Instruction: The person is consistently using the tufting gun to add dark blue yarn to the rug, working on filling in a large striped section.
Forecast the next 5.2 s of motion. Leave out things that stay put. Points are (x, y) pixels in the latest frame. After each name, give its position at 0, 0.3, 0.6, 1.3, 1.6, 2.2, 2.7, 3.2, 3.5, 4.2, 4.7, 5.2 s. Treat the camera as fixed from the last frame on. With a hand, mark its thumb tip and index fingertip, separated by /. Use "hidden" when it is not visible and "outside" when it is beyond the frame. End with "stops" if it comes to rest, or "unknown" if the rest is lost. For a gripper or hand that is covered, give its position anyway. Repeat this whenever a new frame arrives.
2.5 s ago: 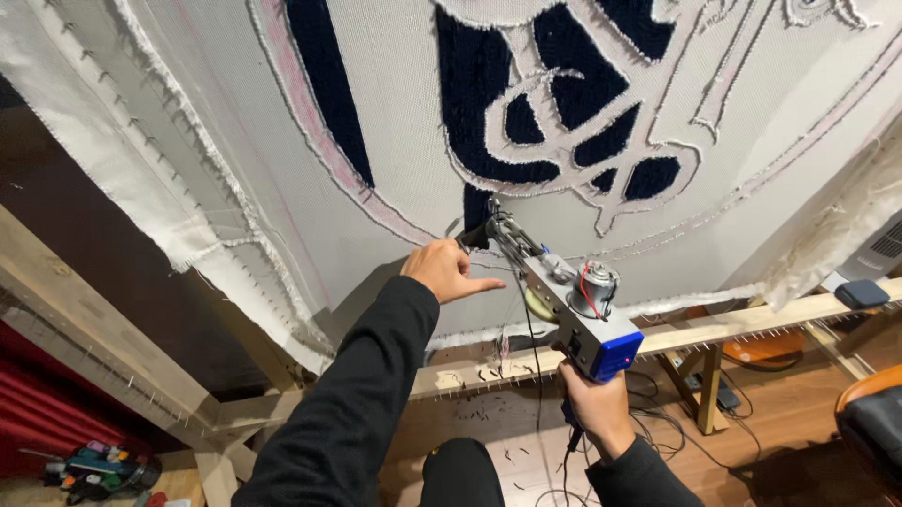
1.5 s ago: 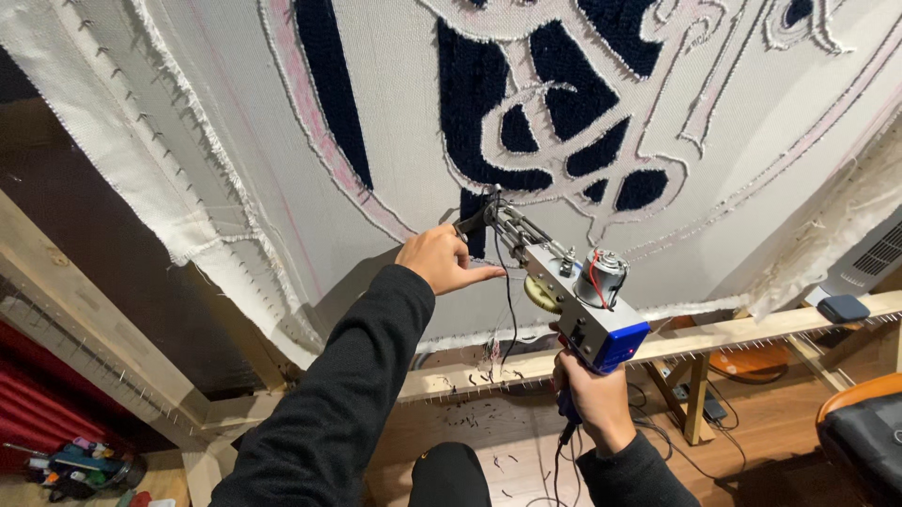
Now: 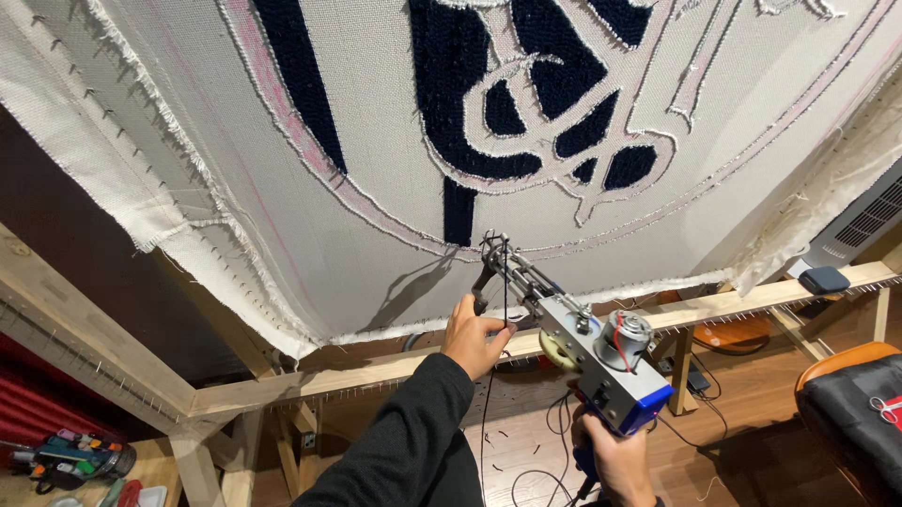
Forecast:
silver and blue tufting gun: (586, 355) (574, 356) (566, 354) (554, 341) (538, 323) (537, 321) (541, 325) (539, 323) (535, 324) (533, 319) (537, 311) (541, 303)
left hand: (513, 333)/(508, 344) (512, 339)/(506, 338) (503, 340)/(497, 342) (499, 327)/(491, 328) (486, 306)/(475, 300) (478, 298)/(474, 298) (480, 307)/(476, 308) (479, 306)/(462, 311) (431, 292)/(422, 284) (431, 272)/(416, 272) (429, 267)/(415, 265) (430, 256)/(416, 256)
right hand: (583, 423)/(584, 433) (570, 419)/(570, 433) (565, 419)/(564, 417) (554, 402)/(556, 409) (537, 384)/(542, 390) (537, 379)/(541, 382) (538, 382)/(540, 394) (537, 380)/(539, 389) (528, 382)/(531, 390) (532, 378)/(535, 380) (534, 373)/(538, 374) (538, 363)/(543, 358)

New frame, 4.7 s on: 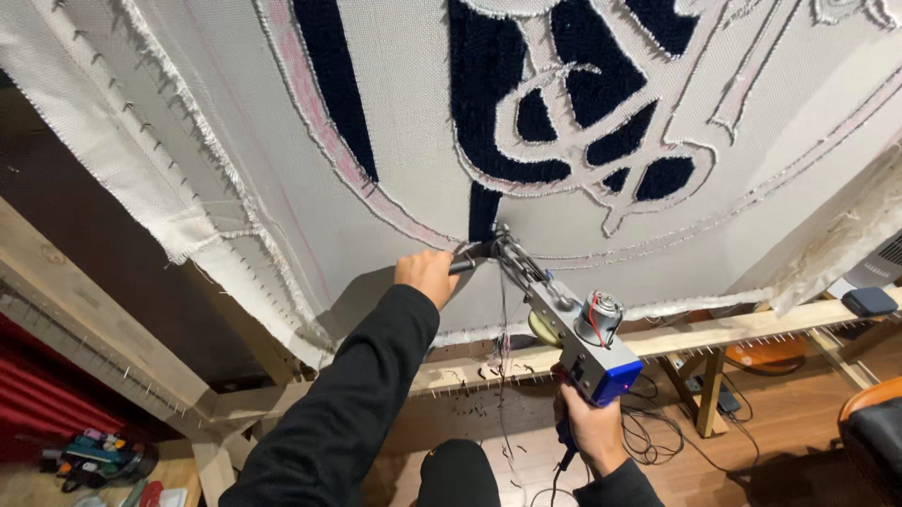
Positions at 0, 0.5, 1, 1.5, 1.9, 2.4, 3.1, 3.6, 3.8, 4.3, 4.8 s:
silver and blue tufting gun: (569, 330) (574, 321) (573, 310) (576, 304) (576, 299) (579, 288) (608, 314) (651, 358) (651, 367) (652, 382) (630, 379)
left hand: (458, 279)/(444, 278) (459, 269)/(444, 269) (456, 261)/(444, 264) (455, 256)/(444, 260) (460, 250)/(444, 253) (456, 238)/(443, 242) (531, 304)/(510, 280) (558, 322)/(560, 323) (559, 334)/(560, 335) (562, 362)/(541, 374) (554, 372)/(531, 376)
right hand: (565, 393)/(569, 395) (570, 383)/(575, 378) (569, 381)/(572, 387) (571, 375)/(573, 379) (570, 367)/(572, 375) (571, 355)/(573, 362) (597, 388)/(592, 387) (637, 434)/(640, 438) (639, 442)/(639, 454) (640, 465)/(638, 465) (624, 458)/(615, 435)

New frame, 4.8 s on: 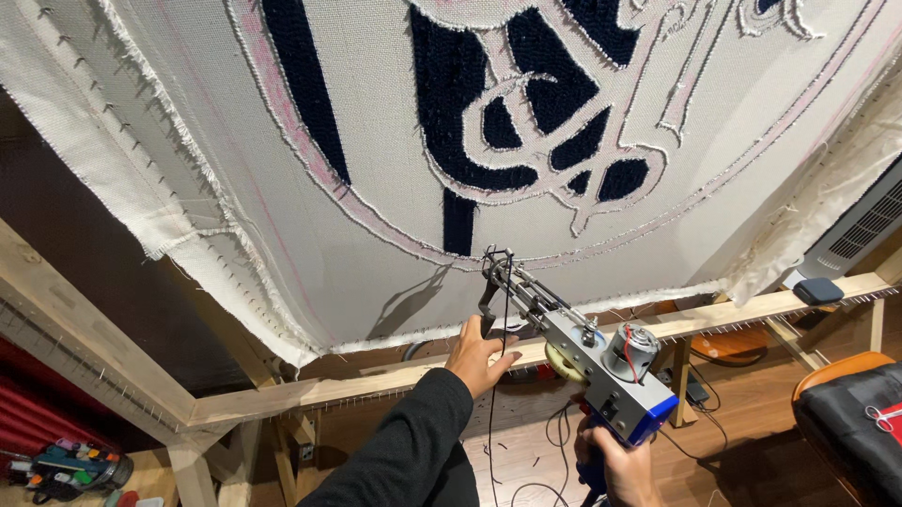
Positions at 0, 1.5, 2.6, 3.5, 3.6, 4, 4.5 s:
silver and blue tufting gun: (592, 363) (539, 320) (540, 314) (537, 305) (538, 302) (537, 294) (542, 285)
left hand: (522, 360)/(502, 366) (454, 316)/(446, 312) (437, 279)/(423, 280) (433, 264)/(418, 261) (431, 261)/(420, 260) (430, 254)/(415, 258) (434, 243)/(417, 247)
right hand: (586, 437)/(579, 416) (541, 379)/(545, 384) (539, 375)/(543, 374) (537, 367)/(539, 360) (538, 364)/(540, 358) (536, 359)/(540, 361) (539, 350)/(543, 355)

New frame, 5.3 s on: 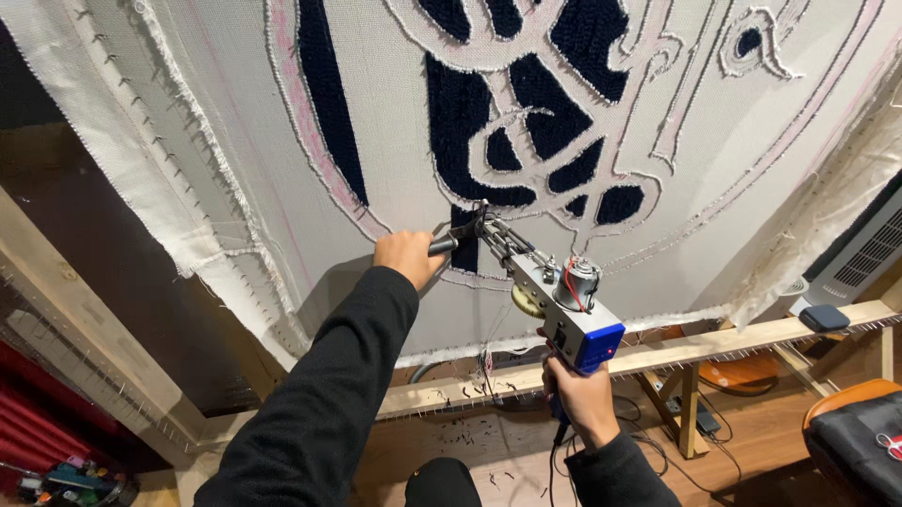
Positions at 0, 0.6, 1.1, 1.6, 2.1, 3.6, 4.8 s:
silver and blue tufting gun: (552, 300) (592, 342) (640, 377) (649, 397) (661, 427) (675, 440) (657, 446)
left hand: (442, 259)/(427, 264) (510, 333)/(496, 314) (513, 346)/(522, 339) (544, 358)/(535, 344) (560, 408)/(551, 406) (476, 330)/(458, 354) (486, 232)/(478, 249)
right hand: (546, 366)/(549, 367) (583, 417)/(586, 417) (623, 454)/(622, 462) (632, 474)/(628, 470) outside/(647, 478) outside/(654, 487) outside/(633, 499)

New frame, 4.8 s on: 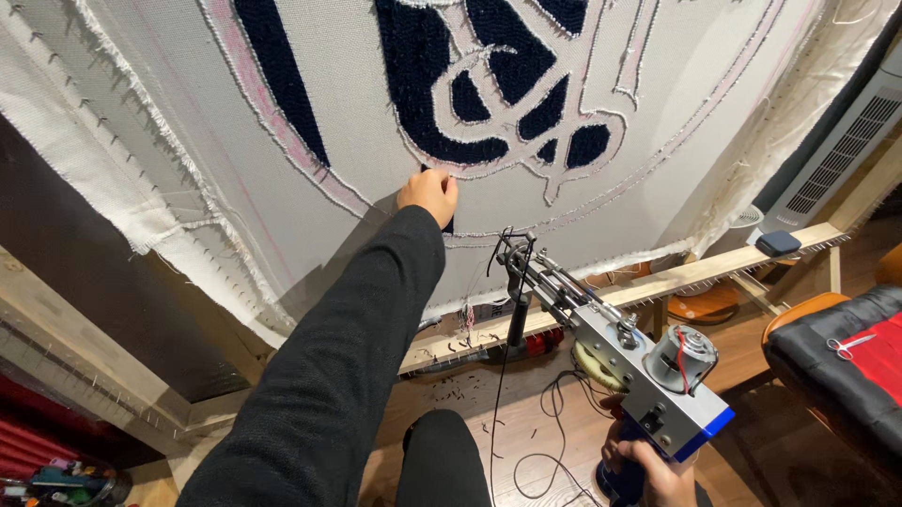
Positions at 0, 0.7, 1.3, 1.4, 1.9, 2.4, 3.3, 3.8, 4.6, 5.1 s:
silver and blue tufting gun: (631, 366) (631, 358) (638, 360) (636, 360) (609, 353) (612, 360) (548, 309) (560, 295) (583, 303) (584, 301)
left hand: (455, 182)/(448, 201) (461, 209)/(437, 212) (425, 266)/(441, 255) (425, 262)/(440, 262) (510, 44)/(486, 72) (490, 208)/(483, 204) (499, 335)/(492, 332) (498, 316)/(491, 318) (507, 338)/(509, 348) (506, 332)/(512, 348)
right hand: (621, 448)/(612, 416) (622, 443)/(611, 410) (627, 449)/(610, 413) (628, 448)/(609, 413) (623, 449)/(605, 413) (628, 457)/(627, 429) (601, 404)/(582, 388) (608, 394)/(581, 382) (630, 401)/(598, 388) (630, 400)/(597, 388)

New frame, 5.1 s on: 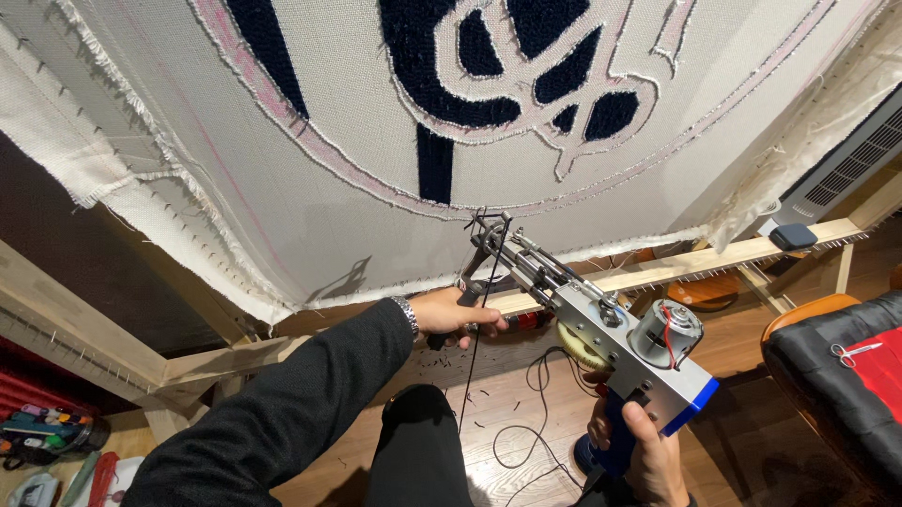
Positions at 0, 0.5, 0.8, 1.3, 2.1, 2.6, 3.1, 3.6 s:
silver and blue tufting gun: (610, 342) (615, 351) (612, 354) (565, 412) (436, 492) (431, 482) outside outside
left hand: (500, 319)/(505, 336) (503, 326)/(499, 340) (501, 335)/(500, 329) (477, 363)/(465, 355) (397, 473)/(383, 490) (384, 477)/(345, 455) (519, 431)/(509, 399) (610, 388)/(611, 370)
right hand: (629, 410)/(594, 389) (628, 410)/(598, 391) (617, 393)/(597, 380) (548, 415)/(565, 428) (473, 495)/(469, 467) (481, 505)/(477, 454) (520, 373)/(517, 350) (540, 353)/(538, 345)

